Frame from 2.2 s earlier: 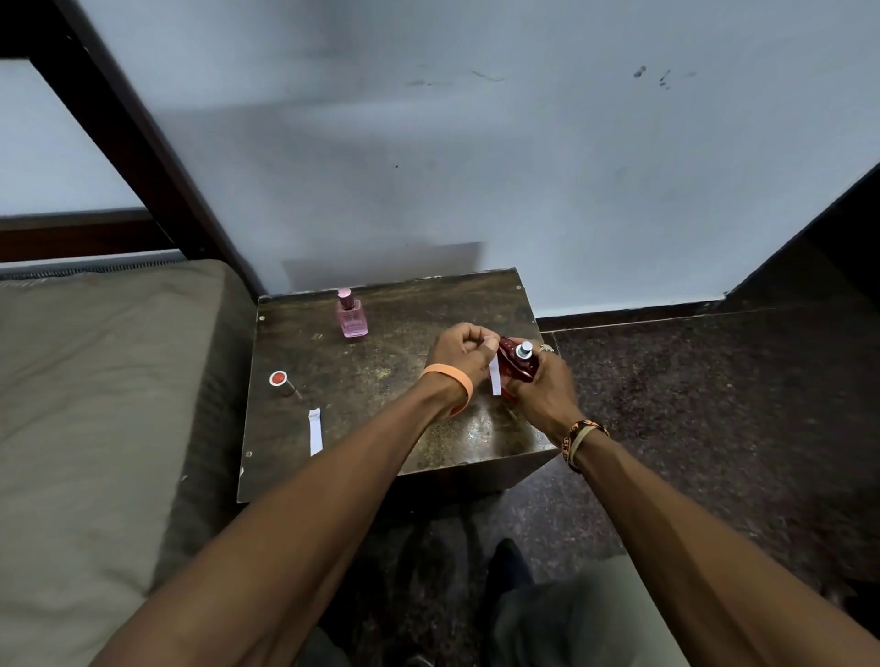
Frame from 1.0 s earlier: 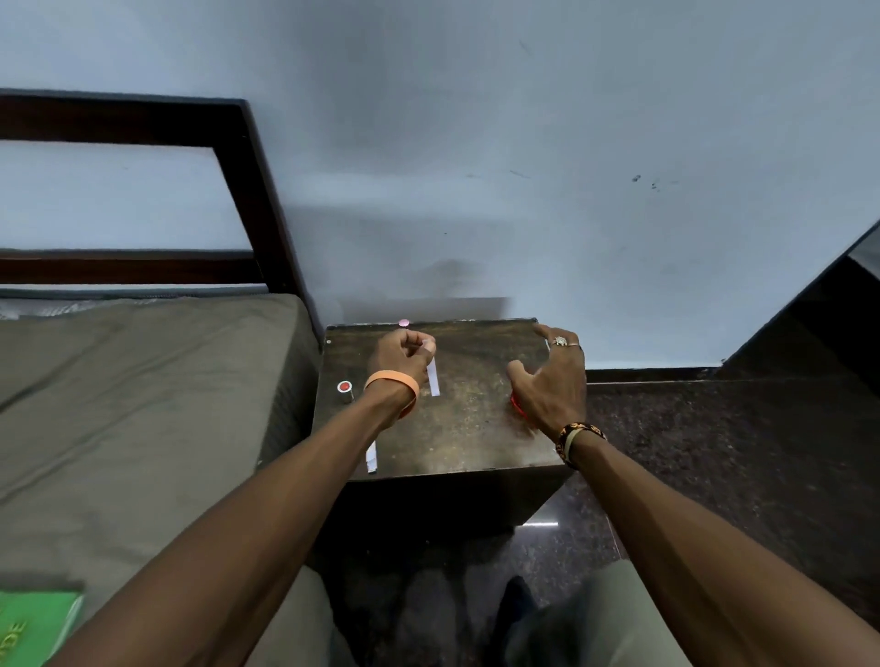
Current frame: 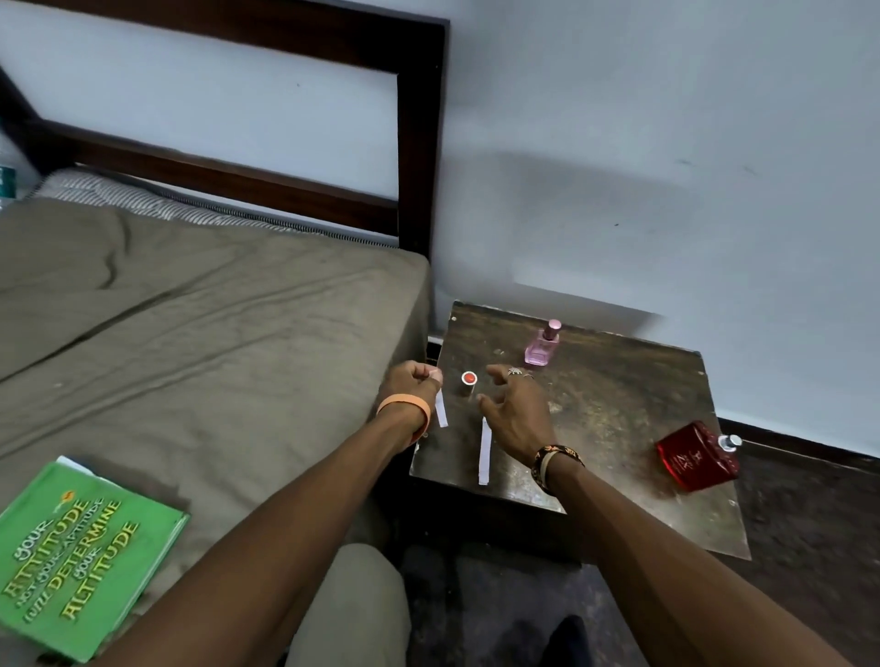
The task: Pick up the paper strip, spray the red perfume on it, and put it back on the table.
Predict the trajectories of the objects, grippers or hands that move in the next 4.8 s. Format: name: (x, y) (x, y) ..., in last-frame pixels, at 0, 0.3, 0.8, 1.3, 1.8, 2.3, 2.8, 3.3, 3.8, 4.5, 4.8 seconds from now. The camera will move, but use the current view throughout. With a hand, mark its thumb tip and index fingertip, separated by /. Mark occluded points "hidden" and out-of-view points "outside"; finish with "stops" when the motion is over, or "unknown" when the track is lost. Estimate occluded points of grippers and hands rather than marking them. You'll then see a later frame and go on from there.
silver cap with red top: (469, 382) (469, 382) (500, 374) (690, 395) (811, 439) (772, 436) (761, 428) (745, 433) (747, 436) (755, 436) hidden
short white paper strip: (440, 407) (456, 403) (485, 394) (668, 431) (792, 488) (757, 482) (746, 468) (731, 475) (727, 476) (702, 467) (698, 484)
left hand: (439, 374)/(440, 377) (452, 371)/(455, 373) (480, 364)/(483, 362) (670, 384)/(678, 387) (805, 443)/(819, 449) (768, 441)/(775, 446) (754, 430)/(762, 432) (739, 438)/(745, 442) (736, 439)/(739, 441) (718, 441)/(721, 438) (720, 459)/(712, 436)
right hand: (479, 397)/(485, 374) (473, 391)/(476, 362) (496, 383)/(496, 363) (681, 407)/(671, 383) (799, 453)/(801, 415) (764, 455)/(761, 417) (753, 435)/(751, 406) (738, 442)/(739, 412) (736, 443)/(737, 418) (746, 437)/(757, 419) (745, 441)/(731, 439)

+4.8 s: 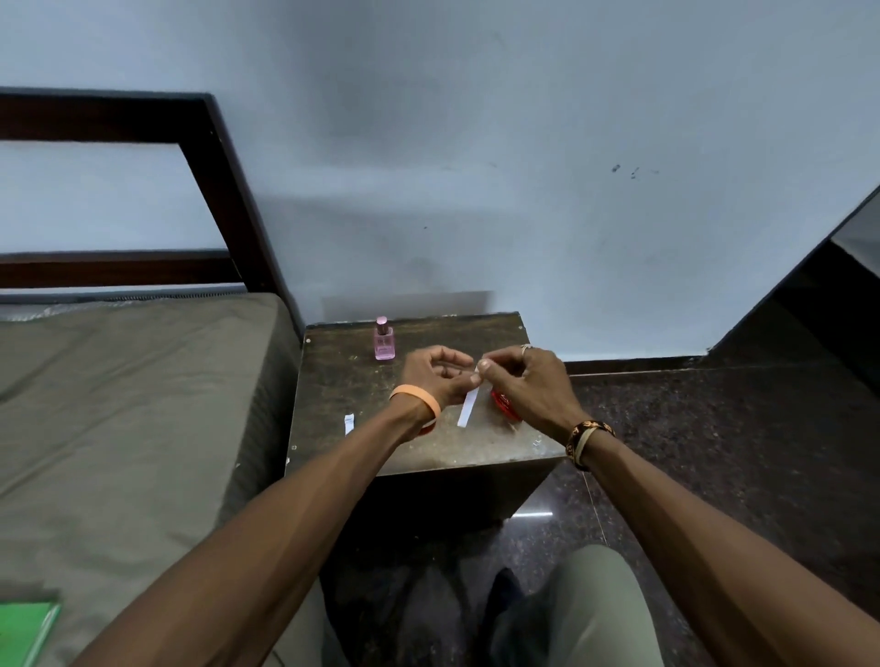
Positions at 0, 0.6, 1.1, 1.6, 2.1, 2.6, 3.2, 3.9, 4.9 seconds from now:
short white paper strip: (469, 404) (429, 421) (461, 372) (437, 406) (434, 425) (405, 370) (423, 380) (432, 406) (430, 454)
left hand: (481, 381)/(470, 367) (417, 373)/(407, 375) (371, 378)/(370, 390) (377, 384)/(372, 392) stops
right hand: (484, 362)/(482, 365) (441, 376)/(443, 406) (462, 375)/(458, 402) (455, 381)/(452, 378) (448, 395)/(448, 380) (449, 366)/(439, 368) (431, 384)/(433, 363) (437, 393)/(444, 370) (435, 428)/(441, 412)

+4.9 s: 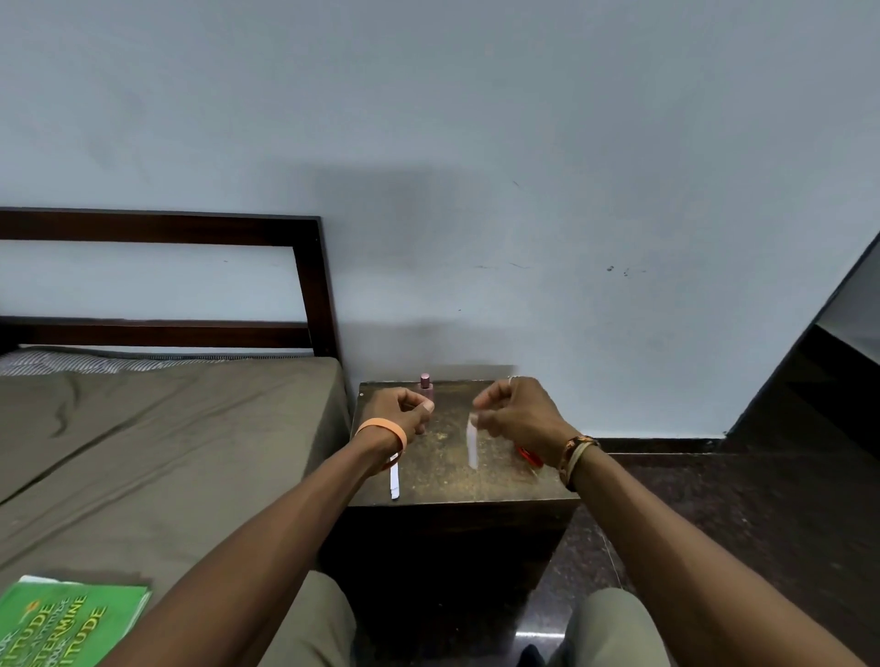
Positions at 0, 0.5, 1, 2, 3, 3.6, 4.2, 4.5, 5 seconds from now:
red perfume bottle: (528, 455) (528, 455) (528, 455) (528, 455) (528, 455) (528, 455) (528, 455) (528, 455) (536, 437)
short white paper strip: (472, 443) (465, 423) (469, 437) (493, 390) (501, 408) stops
left hand: (431, 404)/(428, 409) (433, 410)/(432, 414) (440, 418)/(438, 420) (493, 389)/(490, 384) (504, 414)/(501, 405) (509, 417)/(502, 407) (507, 418)/(503, 404) (505, 412)/(494, 397) (546, 437)/(517, 399)
right hand: (476, 423)/(480, 413) (479, 409)/(485, 399) (484, 426)/(486, 418) (495, 383)/(493, 379) (497, 402)/(497, 399) (502, 405)/(502, 402) (504, 405)/(503, 404) (509, 400)/(508, 399) (525, 389)/(529, 377)

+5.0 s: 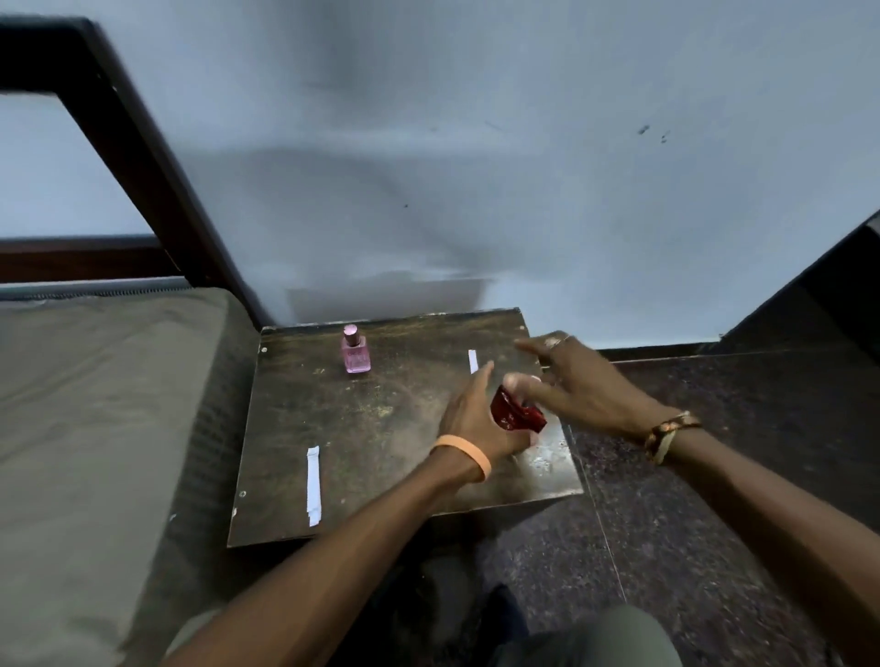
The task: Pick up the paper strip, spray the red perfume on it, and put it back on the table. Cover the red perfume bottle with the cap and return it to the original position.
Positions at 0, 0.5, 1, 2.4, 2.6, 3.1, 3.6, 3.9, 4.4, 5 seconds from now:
silver cap with red top: (513, 384) hidden hidden hidden (527, 394) (529, 393) (530, 392) (531, 392) hidden hidden
left hand: (536, 440)/(492, 369) (547, 425)/(533, 400) (545, 430)/(531, 420) (551, 425)/(519, 378) (545, 421)/(514, 379) (549, 429)/(515, 383) (555, 427)/(520, 380) (557, 431)/(513, 381) (549, 423)/(528, 393) (556, 430)/(518, 382)
right hand: (506, 376)/(512, 342) (533, 396)/(522, 383) (525, 402)/(518, 387) (510, 392)/(530, 381) (507, 389)/(536, 384) (508, 391)/(537, 382) (509, 389)/(533, 379) (509, 396)/(539, 383) (505, 379)/(520, 369) (508, 392)/(540, 381)

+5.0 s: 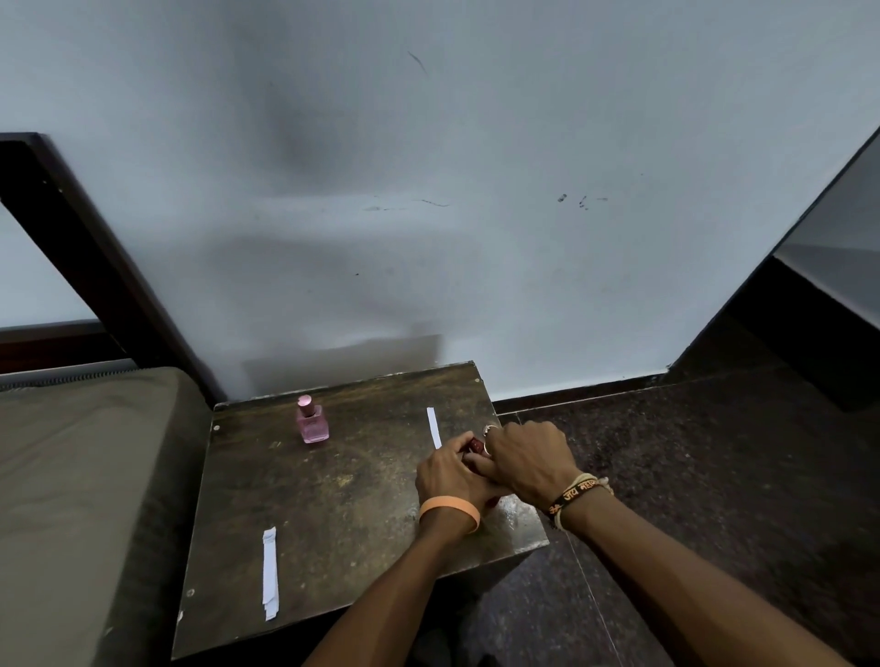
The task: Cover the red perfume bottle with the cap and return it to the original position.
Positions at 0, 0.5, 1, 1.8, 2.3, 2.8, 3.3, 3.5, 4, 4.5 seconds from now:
red perfume bottle: (477, 451) (478, 451) (477, 452) (477, 454) (481, 452) (480, 454) (481, 458) (482, 470) (485, 487) (481, 468)
silver cap with red top: hidden (487, 446) hidden hidden (492, 447) (492, 450) (496, 452) (500, 454) (496, 465) (490, 442)
left hand: (515, 481)/(475, 435) (512, 479)/(473, 433) (515, 479)/(479, 437) (514, 483)/(480, 439) (516, 484)/(487, 452) (505, 481)/(483, 446) (513, 484)/(480, 440) (515, 510)/(475, 443) (453, 504)/(466, 467) (454, 503)/(461, 447)
right hand: (464, 447)/(495, 432) (466, 439)/(497, 435) (463, 442)/(493, 434) (462, 447)/(489, 434) (468, 448)/(500, 439) (470, 446)/(503, 449) (472, 467)/(497, 453) (473, 476)/(489, 462) (487, 503)/(502, 476) (491, 481)/(503, 441)

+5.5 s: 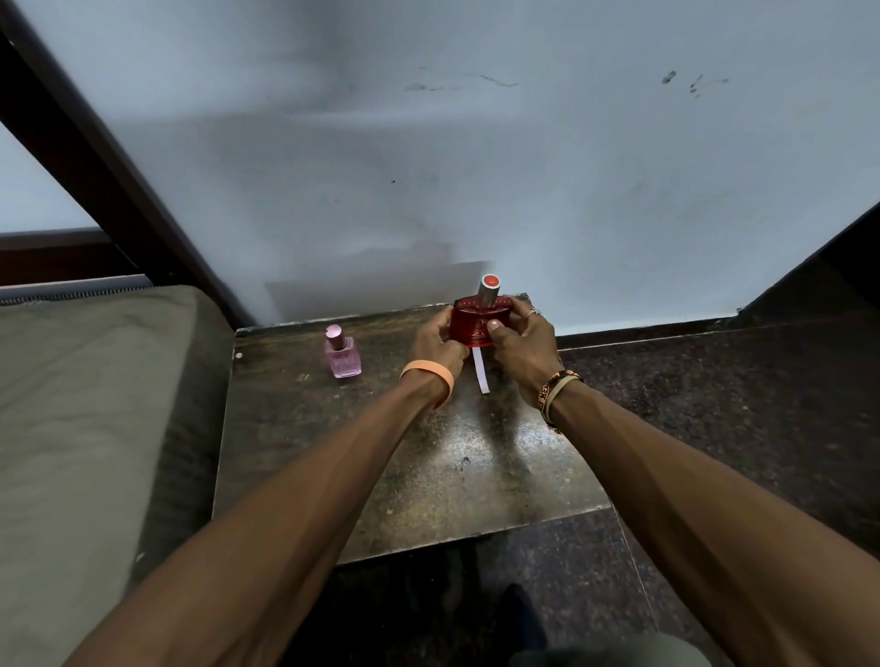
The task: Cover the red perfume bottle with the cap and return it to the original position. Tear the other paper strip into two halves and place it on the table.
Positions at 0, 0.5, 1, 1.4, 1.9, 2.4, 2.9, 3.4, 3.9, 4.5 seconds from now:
long white paper strip: (301, 516) (301, 516) (301, 516) (301, 516) (301, 516) (301, 516) (301, 516) (296, 539) (295, 547) (310, 495)
left hand: (458, 357)/(469, 310) (463, 360)/(466, 313) (463, 365)/(454, 314) (460, 364)/(450, 316) (435, 377)/(439, 342) (332, 442)/(344, 409) (258, 504)/(261, 480) (298, 502)/(304, 495) (295, 505)/(300, 510) (313, 478)/(290, 481)
right hand: (489, 325)/(487, 302) (490, 333)/(488, 305) (489, 332)/(490, 303) (490, 336)/(489, 304) (509, 339)/(526, 316) (449, 376)/(451, 346) (306, 503)/(302, 486) (315, 510)/(314, 479) (321, 510)/(315, 479) (309, 511)/(328, 475)

